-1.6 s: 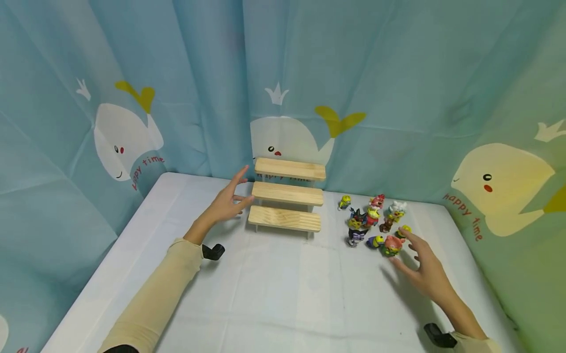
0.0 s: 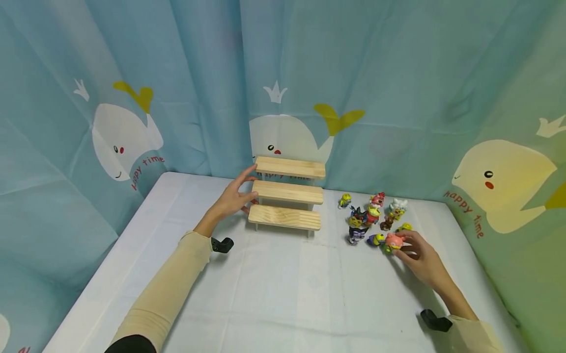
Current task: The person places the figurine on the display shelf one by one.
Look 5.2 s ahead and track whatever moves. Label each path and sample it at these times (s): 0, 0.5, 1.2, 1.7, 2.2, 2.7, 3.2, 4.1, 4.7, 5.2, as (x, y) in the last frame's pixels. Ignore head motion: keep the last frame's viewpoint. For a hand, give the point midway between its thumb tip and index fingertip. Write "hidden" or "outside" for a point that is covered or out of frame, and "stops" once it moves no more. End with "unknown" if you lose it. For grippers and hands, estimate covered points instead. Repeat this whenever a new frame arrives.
pink-headed green figurine: (394, 243) (397, 243) (411, 216) (408, 204) (377, 181) (336, 161) (298, 152) (267, 154) stops
right hand: (405, 243) (408, 243) (425, 218) (420, 206) (390, 181) (348, 160) (309, 151) (277, 150) stops

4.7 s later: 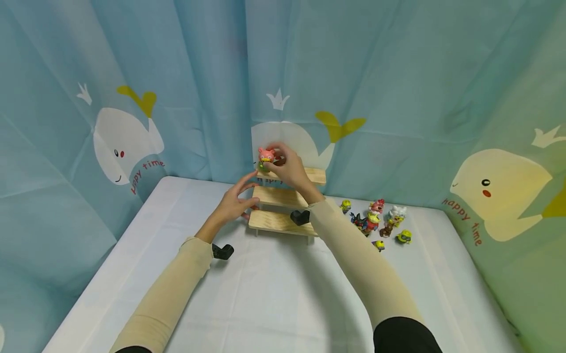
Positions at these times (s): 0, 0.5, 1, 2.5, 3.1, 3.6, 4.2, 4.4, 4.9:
right hand: (275, 157) (275, 157) (276, 156) (375, 204) (395, 220) (395, 239) (390, 245) stops

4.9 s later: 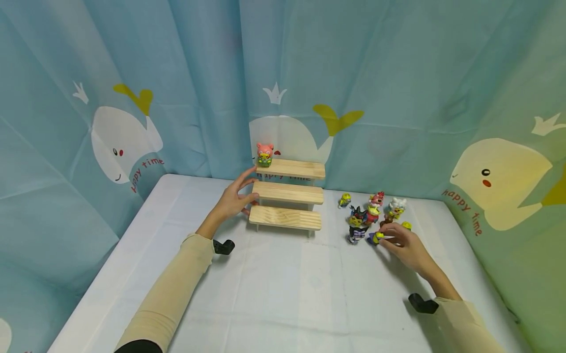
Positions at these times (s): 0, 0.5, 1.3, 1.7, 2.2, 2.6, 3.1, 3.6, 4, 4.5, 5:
small blue and yellow figurine: (376, 238) (382, 235) (400, 209) (398, 206) (382, 191) (364, 179) (332, 165) (303, 160) (290, 156) (283, 158) (281, 158)
right hand: (390, 237) (394, 232) (416, 206) (414, 203) (397, 188) (379, 174) (346, 160) (315, 153) (301, 151) (294, 153) (293, 155)

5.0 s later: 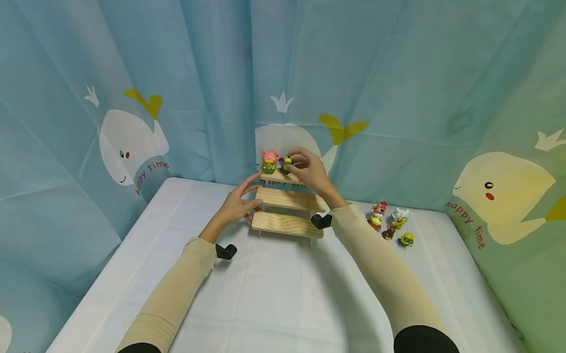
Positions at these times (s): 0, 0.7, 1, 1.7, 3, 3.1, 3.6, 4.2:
right hand: (297, 161) (297, 160) (301, 161) (334, 180) (384, 223) (384, 226) (375, 236) (369, 243)

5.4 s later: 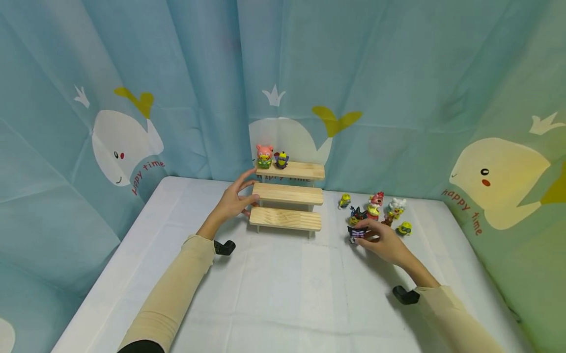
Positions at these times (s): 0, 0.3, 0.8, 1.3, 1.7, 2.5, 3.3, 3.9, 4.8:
black-eared purple figurine: (357, 233) (361, 227) (376, 208) (383, 197) (376, 191) (333, 164) (306, 157) (300, 157) (298, 158)
right hand: (366, 234) (370, 228) (384, 209) (392, 198) (385, 193) (344, 164) (315, 158) (308, 157) (306, 157)

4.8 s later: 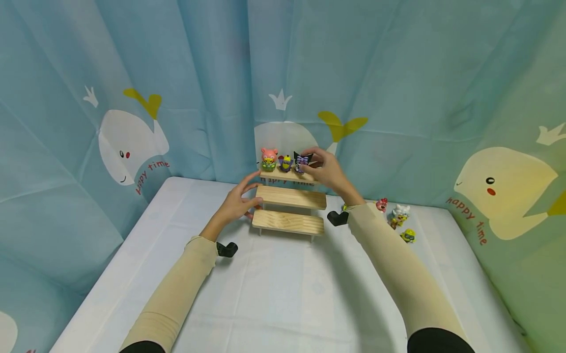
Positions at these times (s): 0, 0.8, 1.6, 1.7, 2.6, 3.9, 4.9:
right hand: (311, 161) (320, 161) (372, 181) (381, 184) (428, 211) (422, 231) (419, 234)

